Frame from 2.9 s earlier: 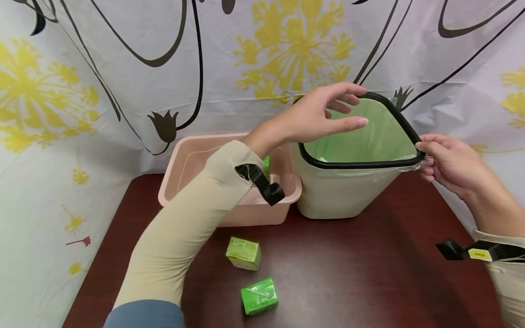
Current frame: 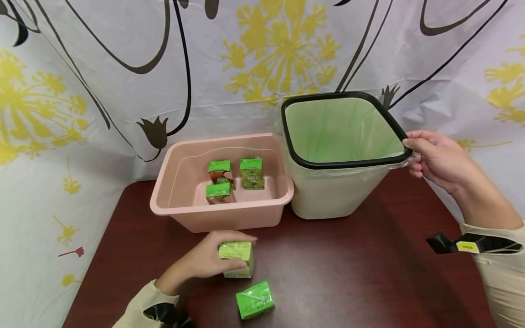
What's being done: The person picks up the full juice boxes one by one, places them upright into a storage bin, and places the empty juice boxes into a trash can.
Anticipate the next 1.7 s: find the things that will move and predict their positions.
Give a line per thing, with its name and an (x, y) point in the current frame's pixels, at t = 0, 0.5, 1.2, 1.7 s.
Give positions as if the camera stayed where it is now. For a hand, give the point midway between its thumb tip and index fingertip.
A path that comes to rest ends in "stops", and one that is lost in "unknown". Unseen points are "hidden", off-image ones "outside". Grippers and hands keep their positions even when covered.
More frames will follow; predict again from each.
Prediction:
yellow-green juice box: (237, 260) (229, 234) (258, 129) (320, 103)
left hand: (256, 253) (252, 224) (284, 104) (344, 78)

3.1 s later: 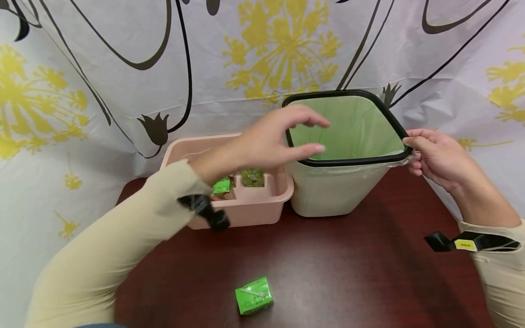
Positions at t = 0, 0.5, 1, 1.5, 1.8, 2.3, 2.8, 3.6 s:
bright green juice box: (254, 296) (254, 296) (254, 296) (254, 296) (254, 294) (255, 274) (256, 207) (325, 97)
left hand: (331, 138) (276, 228) (254, 283) (268, 297) (270, 293) (272, 268) (272, 193) (339, 76)

